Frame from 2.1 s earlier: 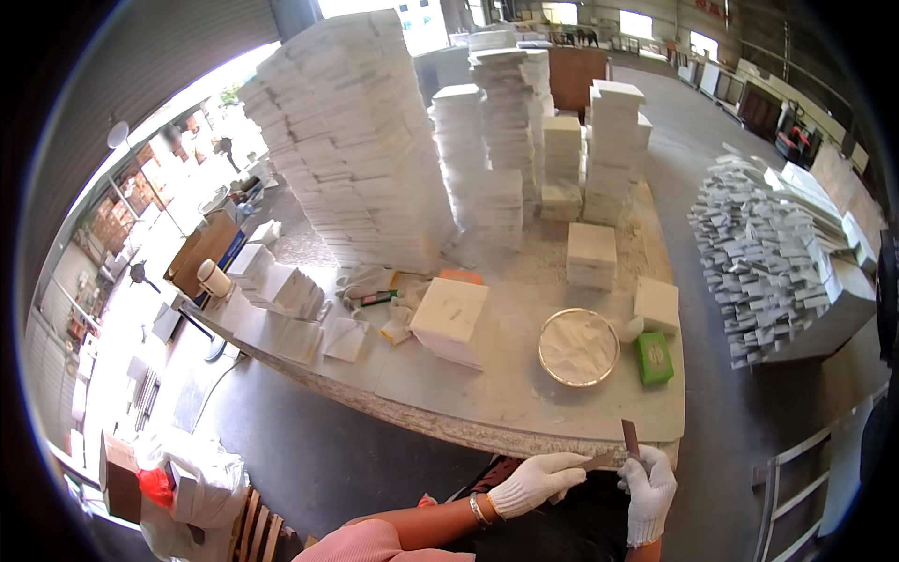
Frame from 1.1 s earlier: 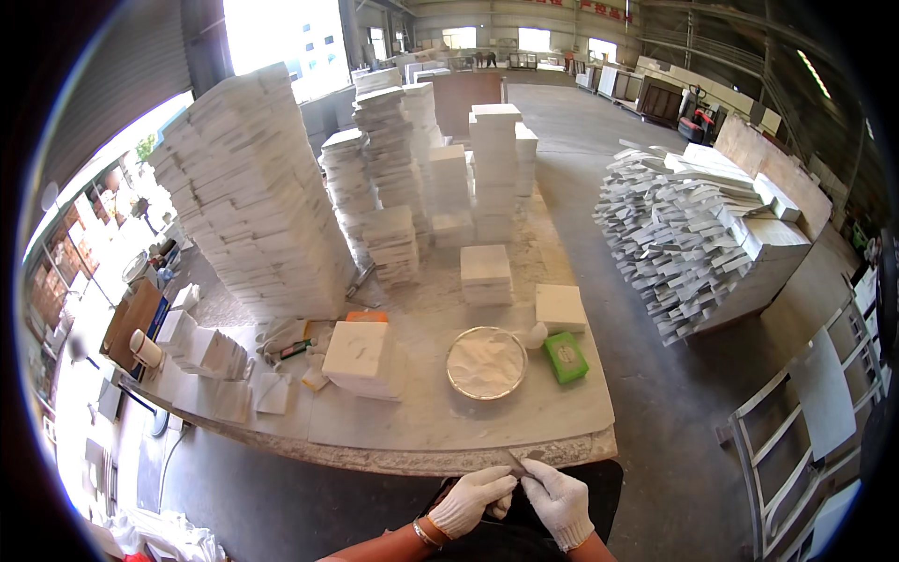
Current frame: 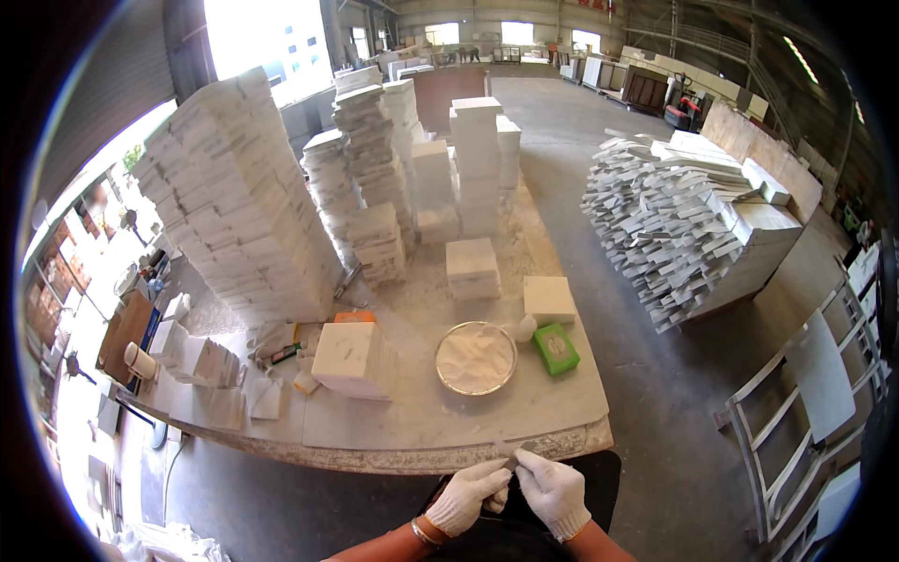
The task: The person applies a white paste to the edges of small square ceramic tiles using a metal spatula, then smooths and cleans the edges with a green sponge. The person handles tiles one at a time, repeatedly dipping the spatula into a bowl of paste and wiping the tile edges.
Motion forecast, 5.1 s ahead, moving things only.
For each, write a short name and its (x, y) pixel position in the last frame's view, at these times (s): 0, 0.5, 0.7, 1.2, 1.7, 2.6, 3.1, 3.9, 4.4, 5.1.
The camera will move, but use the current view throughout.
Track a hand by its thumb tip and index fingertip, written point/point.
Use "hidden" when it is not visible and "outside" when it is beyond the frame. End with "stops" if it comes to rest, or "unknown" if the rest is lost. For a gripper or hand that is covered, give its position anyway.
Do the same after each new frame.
shiny metal spatula blade: (507, 451) (523, 434) (504, 453) (510, 448) (563, 429) (508, 459) (547, 442) (548, 438) (503, 462) (515, 448)
left hand: (505, 472)/(516, 472) (506, 470)/(517, 467) (505, 470)/(514, 464) (506, 471)/(516, 465) (511, 470)/(520, 474) (509, 483)/(517, 474) (510, 477)/(519, 467) (511, 481)/(519, 476) (508, 483)/(513, 485) (503, 491)/(512, 486)
right hand: (524, 468)/(524, 450) (528, 457)/(531, 440) (521, 467)/(524, 449) (525, 466)/(526, 448) (563, 455)/(565, 433) (530, 479)/(529, 457) (555, 464)/(559, 444) (558, 458)/(561, 437) (524, 482)/(522, 462) (530, 473)/(525, 453)

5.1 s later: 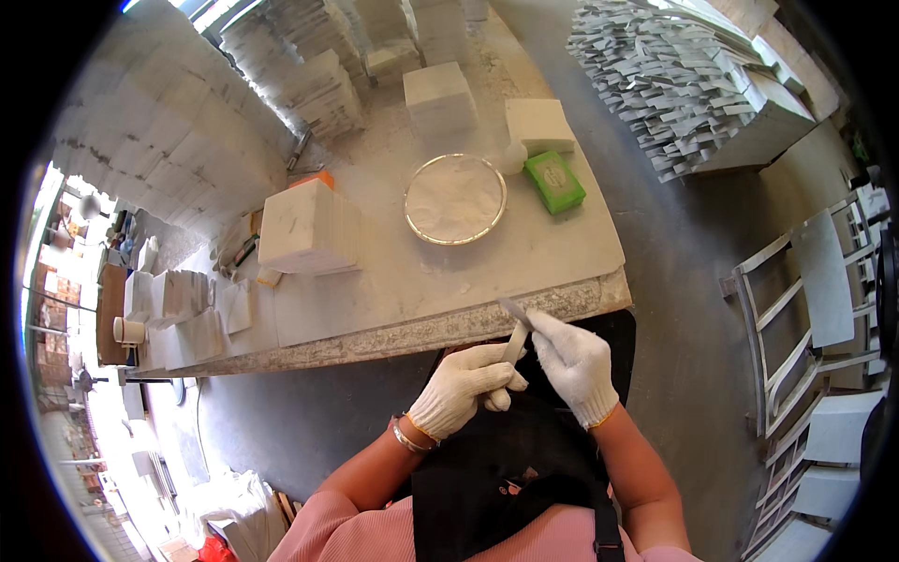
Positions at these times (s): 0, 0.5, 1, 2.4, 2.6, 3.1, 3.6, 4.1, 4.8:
shiny metal spatula blade: (515, 312) (515, 212) (500, 203) stops
dark metal scraper blade: (515, 343) (482, 327) (453, 320) (584, 266) (582, 274) (584, 262) (597, 260) (587, 261) (532, 311)
white square tile: (289, 222) (289, 222) (289, 222) (289, 222) (289, 222) (289, 222) (289, 222) (302, 206) (505, 335)
left hand: (506, 368)/(517, 359) (471, 354)/(485, 354) (439, 343)/(457, 341) (368, 316)/(343, 288) (369, 323)/(343, 294) unknown
right hand: (536, 343)/(529, 317) (537, 234)/(530, 211) (533, 205)/(537, 192) (587, 261)/(573, 276) (581, 273)/(573, 288) (582, 265)/(575, 281) (594, 263)/(588, 279) (581, 265)/(578, 282) (533, 321)/(515, 320)

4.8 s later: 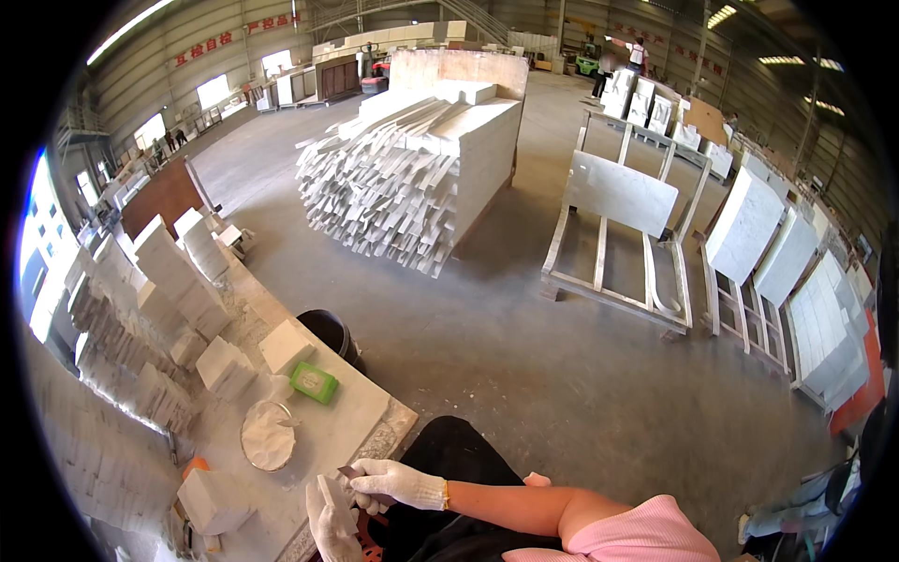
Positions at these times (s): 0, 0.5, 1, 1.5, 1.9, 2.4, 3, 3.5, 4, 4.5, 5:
dark metal scraper blade: (350, 472) (371, 470) (392, 467) (392, 438) (391, 462) (344, 452) (294, 438) (288, 435) (290, 441) stops
white square tile: (334, 499) (326, 504) (375, 520) (378, 524) (364, 519) (305, 513) (275, 491) stops
left hand: (322, 508)/(324, 482) (329, 512)/(310, 494) (375, 520)/(375, 501) (380, 522)/(382, 505) (366, 519)/(365, 504) (313, 513)/(310, 498) (282, 488)/(278, 478) stops
right hand: (352, 478)/(347, 484) (350, 508)/(338, 488) (389, 482)/(387, 475) (382, 452)/(380, 445) (384, 484)/(379, 466) (342, 466)/(344, 457) (303, 441)/(294, 429) (292, 431)/(294, 427) (290, 435)/(293, 432) stops

